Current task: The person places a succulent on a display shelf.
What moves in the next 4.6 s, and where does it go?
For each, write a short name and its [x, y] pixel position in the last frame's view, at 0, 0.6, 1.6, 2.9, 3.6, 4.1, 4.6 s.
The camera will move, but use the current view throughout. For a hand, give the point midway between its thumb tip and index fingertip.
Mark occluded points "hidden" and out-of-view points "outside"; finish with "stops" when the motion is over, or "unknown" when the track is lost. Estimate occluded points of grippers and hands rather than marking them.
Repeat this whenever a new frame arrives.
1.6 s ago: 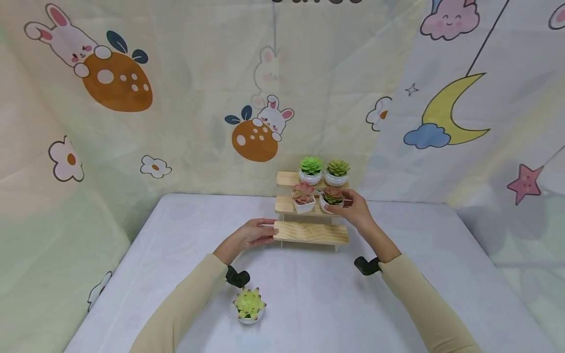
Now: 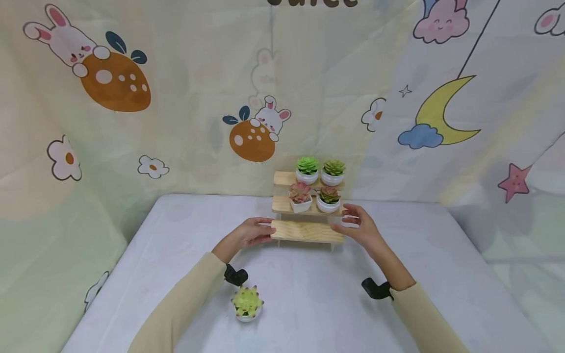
light green spiky succulent in white pot: [247, 304] [247, 304] [247, 304] [255, 302] [286, 271] [305, 243] [316, 230]
right hand: [340, 214] [324, 231] [265, 276] [256, 303] [285, 273] [305, 244] [317, 230]

